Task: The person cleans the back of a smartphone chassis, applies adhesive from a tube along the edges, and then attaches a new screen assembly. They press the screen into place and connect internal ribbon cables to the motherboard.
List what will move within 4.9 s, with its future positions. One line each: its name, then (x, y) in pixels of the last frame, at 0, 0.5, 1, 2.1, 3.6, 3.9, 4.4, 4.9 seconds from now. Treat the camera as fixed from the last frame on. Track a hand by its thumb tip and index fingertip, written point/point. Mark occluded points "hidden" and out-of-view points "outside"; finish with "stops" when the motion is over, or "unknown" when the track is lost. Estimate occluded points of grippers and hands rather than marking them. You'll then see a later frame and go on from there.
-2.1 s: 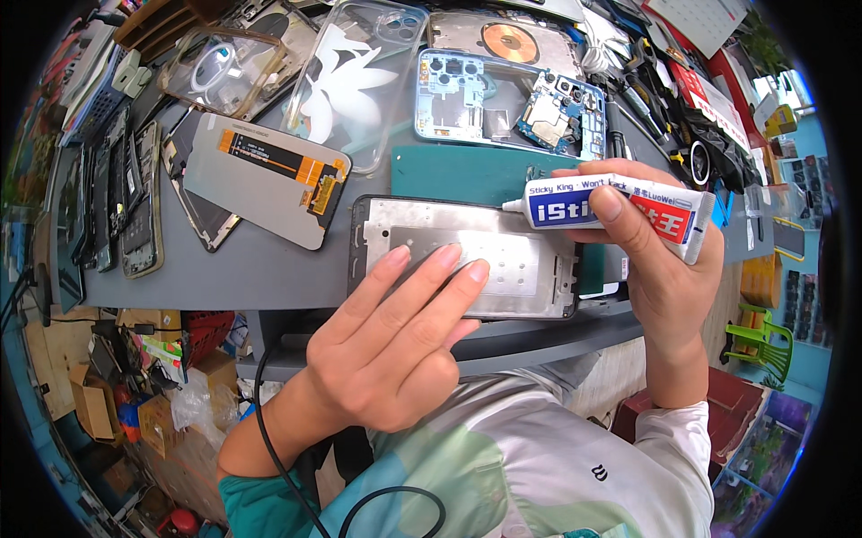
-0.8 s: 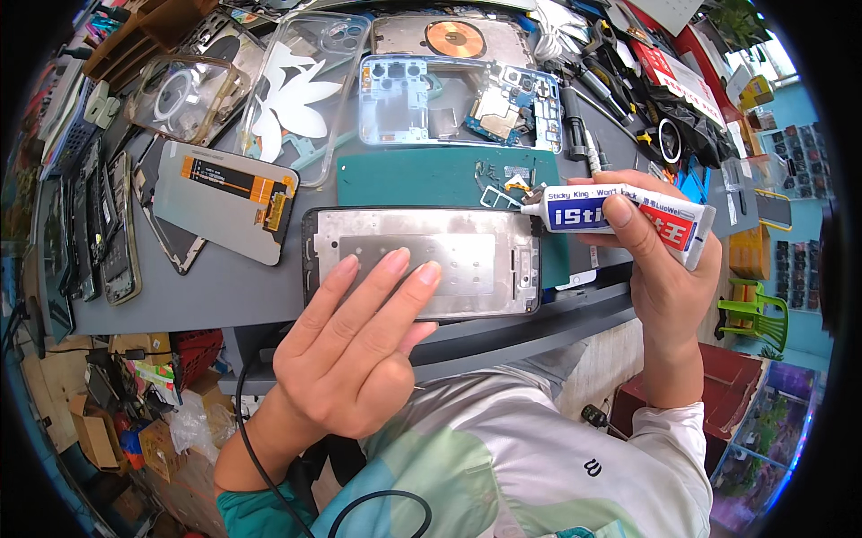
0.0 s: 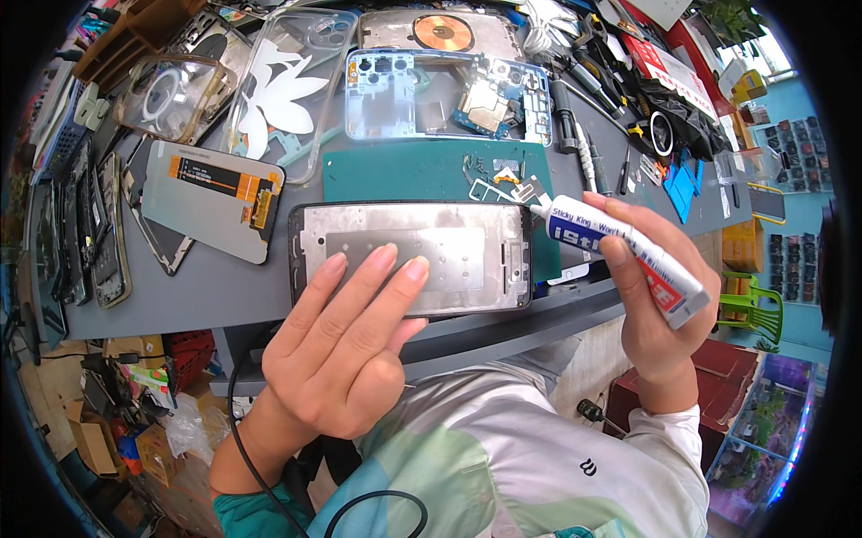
iStick glue tube: (622, 253) (597, 291) (573, 316) (567, 369) (587, 261) (448, 215) (431, 207) (426, 209)
right hand: (599, 243)/(608, 206) (577, 287)/(602, 243) (560, 311)/(585, 276) (552, 362)/(580, 337) (622, 255)/(563, 185) (423, 203)/(417, 168) (411, 196)/(406, 170) (408, 199)/(402, 172)

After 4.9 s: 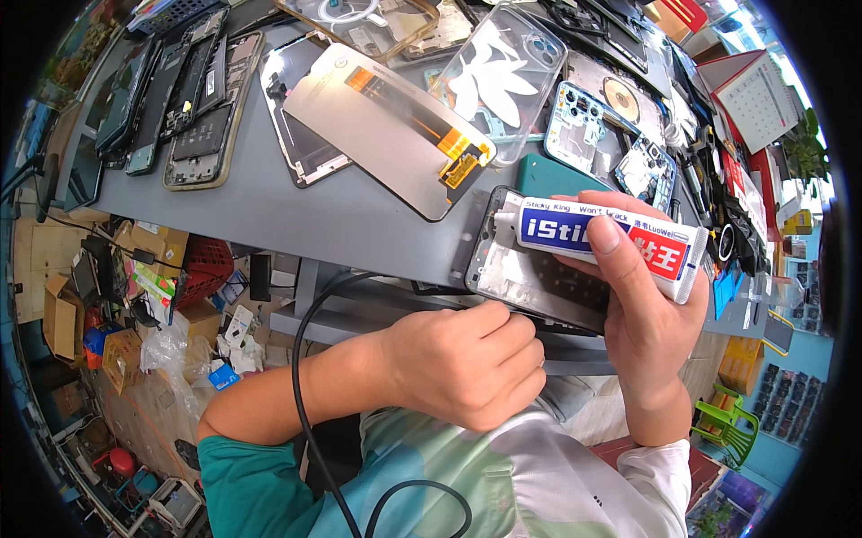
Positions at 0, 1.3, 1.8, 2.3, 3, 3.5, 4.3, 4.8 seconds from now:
iStick glue tube: (603, 238) (600, 248) (600, 251) (599, 256) (597, 264) (596, 269) (591, 280) (592, 283)
right hand: (605, 226)/(586, 201) (598, 237)/(584, 212) (598, 239)/(582, 216) (593, 244)/(581, 219) (591, 251)/(574, 230) (587, 259)/(574, 233) (581, 273)/(571, 242) (581, 277)/(571, 246)

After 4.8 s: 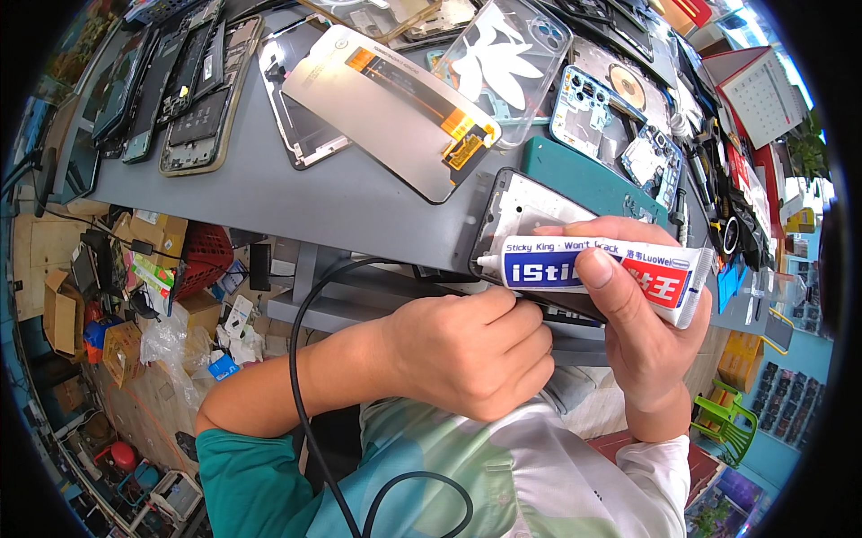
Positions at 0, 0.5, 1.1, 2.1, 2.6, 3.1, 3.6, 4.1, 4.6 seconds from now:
iStick glue tube: (599, 269) (598, 275) (599, 282) (619, 299) (624, 304) (640, 315) (651, 324) (663, 333) (669, 336)
left hand: (519, 348)/(510, 348) (517, 348)/(512, 347) (516, 348)/(512, 345) (513, 339)/(502, 339) (515, 343)/(506, 335) (517, 342)/(502, 338) (520, 330)/(505, 345) (516, 332)/(501, 340) (513, 334)/(499, 340)
right hand: (589, 262)/(578, 231) (586, 271)/(578, 234) (590, 276)/(580, 247) (608, 296)/(602, 260) (612, 303)/(607, 266) (628, 312)/(623, 278) (642, 318)/(637, 291) (652, 325)/(646, 300) (659, 327)/(651, 306)

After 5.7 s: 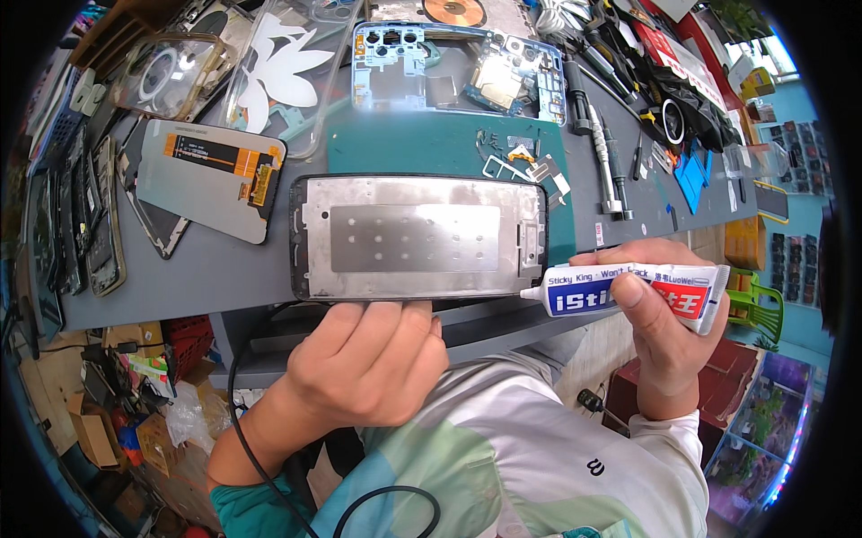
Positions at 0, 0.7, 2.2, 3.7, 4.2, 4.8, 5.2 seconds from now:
iStick glue tube: (630, 292) (643, 291) (697, 314) (587, 327) stops
small white glue cap: hidden hidden outside (490, 386) (493, 386) (484, 381) (479, 377)
left hand: (420, 321)/(404, 344) (413, 327)/(394, 353) outside/(418, 527) (475, 389)/(489, 377) (477, 390)/(494, 377) unknown
right hand: (614, 282)/(606, 258) (629, 282)/(622, 260) (720, 329)/(679, 289) (595, 358)/(557, 291) stops

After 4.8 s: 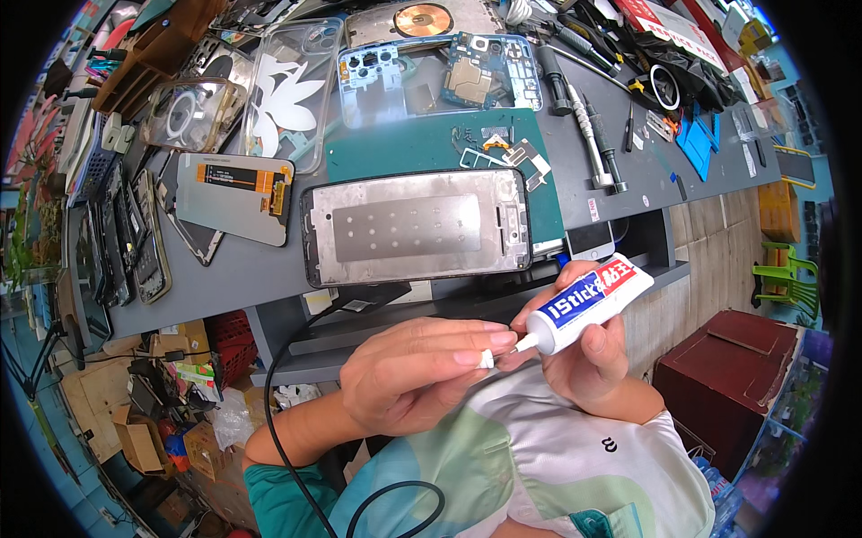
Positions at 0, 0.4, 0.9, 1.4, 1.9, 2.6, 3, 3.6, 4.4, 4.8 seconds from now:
iStick glue tube: (589, 304) (590, 305) (577, 337) (603, 352) (703, 33) hidden hidden hidden (704, 37) (704, 37)
small white glue cap: (482, 357) (480, 355) (477, 352) (505, 380) hidden hidden hidden hidden hidden hidden
phone screen with orange ribbon cable: (234, 198) (234, 198) (234, 198) (234, 198) (234, 198) (234, 198) (228, 195) (217, 181) (493, 388) (515, 433)
right hand: (593, 330)/(558, 271) (593, 330)/(562, 272) (533, 381)/(551, 315) (561, 393)/(562, 338) (685, 41)/(716, 65) (401, 267)/(320, 140) (272, 151)/(279, 115) (253, 144)/(257, 134) (591, 425)/(581, 387) (593, 453)/(547, 401)

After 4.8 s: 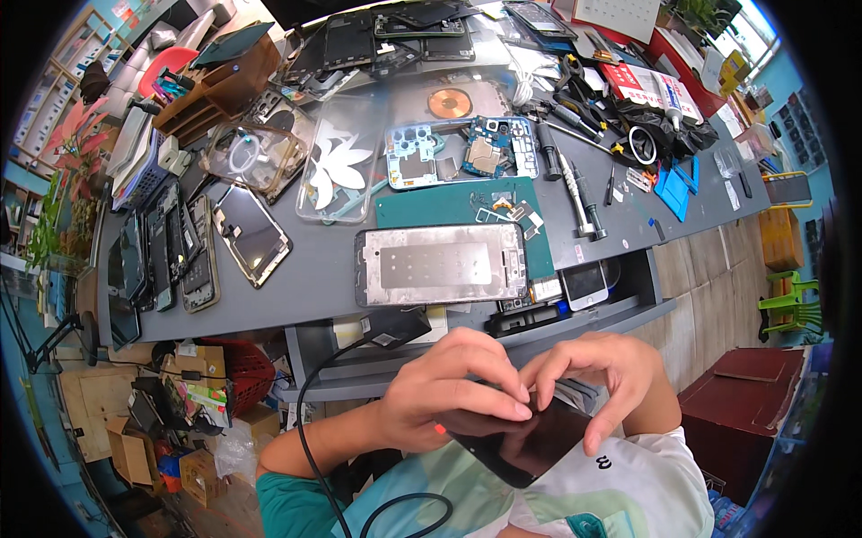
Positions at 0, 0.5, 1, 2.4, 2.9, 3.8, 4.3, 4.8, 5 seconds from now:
phone screen with orange ribbon cable: (519, 433) (515, 383) (526, 327) (677, 279) (727, 224) (704, 191) (707, 178) (662, 182) (657, 193)
black and silver phone chassis: (440, 265) (440, 265) (440, 265) (440, 265) (440, 265) (442, 276) (447, 253) (405, 259) (404, 257)
left hand: (498, 421)/(520, 400) (498, 410)/(488, 358) (506, 441)/(509, 413) (472, 416)/(444, 371) (415, 322)/(353, 201) (449, 333)/(329, 186) (457, 299)/(377, 175) (372, 297)/(352, 175) (371, 294)/(351, 174)
right hand: (589, 452)/(544, 402) (557, 446)/(571, 365) (555, 431)/(554, 338) (644, 422)/(598, 246) (743, 317)/(687, 201) (710, 278)/(661, 175) (709, 267)/(655, 163) (659, 289)/(619, 176) (648, 299)/(617, 183)

